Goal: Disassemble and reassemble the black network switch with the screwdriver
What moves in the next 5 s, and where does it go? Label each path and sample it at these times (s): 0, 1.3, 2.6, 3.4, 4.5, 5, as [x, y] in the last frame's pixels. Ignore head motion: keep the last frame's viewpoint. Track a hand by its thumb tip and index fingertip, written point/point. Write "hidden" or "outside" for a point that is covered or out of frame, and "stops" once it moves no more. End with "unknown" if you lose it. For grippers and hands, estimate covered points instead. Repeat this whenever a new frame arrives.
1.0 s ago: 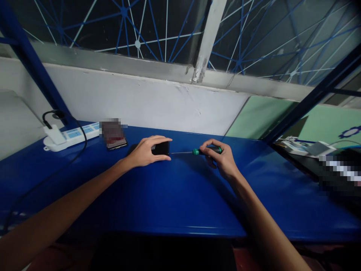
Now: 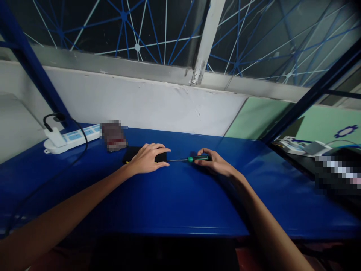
right hand: [193, 161]/[199, 157] [195, 162]/[201, 156] [196, 155]/[201, 151] [196, 154]/[201, 159] [195, 151]/[199, 158] [195, 164]/[197, 158]

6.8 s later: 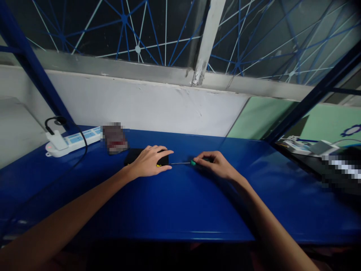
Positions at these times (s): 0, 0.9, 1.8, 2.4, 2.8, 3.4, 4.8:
right hand: [194, 160]/[197, 166] [195, 167]/[199, 161] [195, 161]/[199, 159] [194, 161]/[201, 163] [194, 161]/[200, 160] [195, 155]/[202, 162] [194, 157]/[203, 164]

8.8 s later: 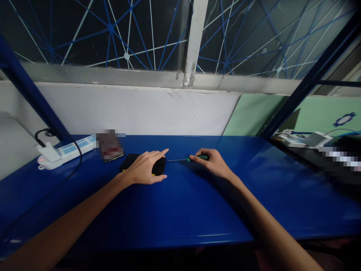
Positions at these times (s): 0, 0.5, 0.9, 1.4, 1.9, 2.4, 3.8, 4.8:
right hand: [190, 156]/[195, 161] [190, 156]/[195, 161] [190, 156]/[195, 161] [190, 156]/[195, 161] [190, 155]/[195, 161] [190, 156]/[195, 161] [190, 161]/[193, 166] [188, 164]/[196, 170]

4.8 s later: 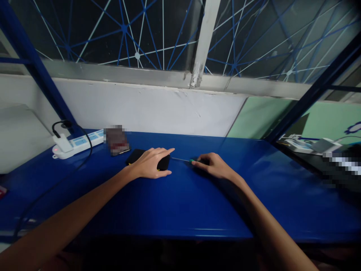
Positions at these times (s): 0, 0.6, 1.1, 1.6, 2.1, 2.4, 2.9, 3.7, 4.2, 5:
left hand: [171, 172]/[176, 149] [171, 172]/[175, 149] [171, 172]/[175, 149] [172, 172]/[176, 149] [171, 171]/[177, 150] [171, 172]/[177, 150] [173, 172]/[174, 147] [175, 168]/[167, 150] [170, 170]/[169, 153] [171, 172]/[171, 153]
right hand: [192, 162]/[199, 168] [192, 161]/[195, 166] [190, 167]/[197, 163] [192, 161]/[197, 164] [191, 166]/[199, 165] [191, 161]/[196, 167] [188, 163]/[194, 164] stops

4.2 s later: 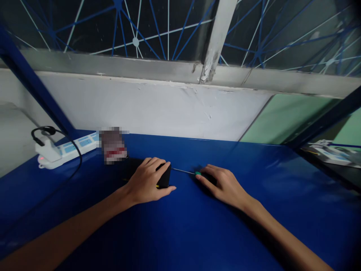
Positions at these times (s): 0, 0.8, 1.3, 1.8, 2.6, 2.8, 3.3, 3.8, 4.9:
left hand: [174, 187]/[172, 164] [175, 190]/[175, 165] [177, 190]/[176, 164] [175, 177]/[173, 158] [176, 186]/[175, 167] [177, 188]/[174, 167] [174, 178]/[175, 167] [169, 172]/[176, 167] [172, 171]/[174, 172]

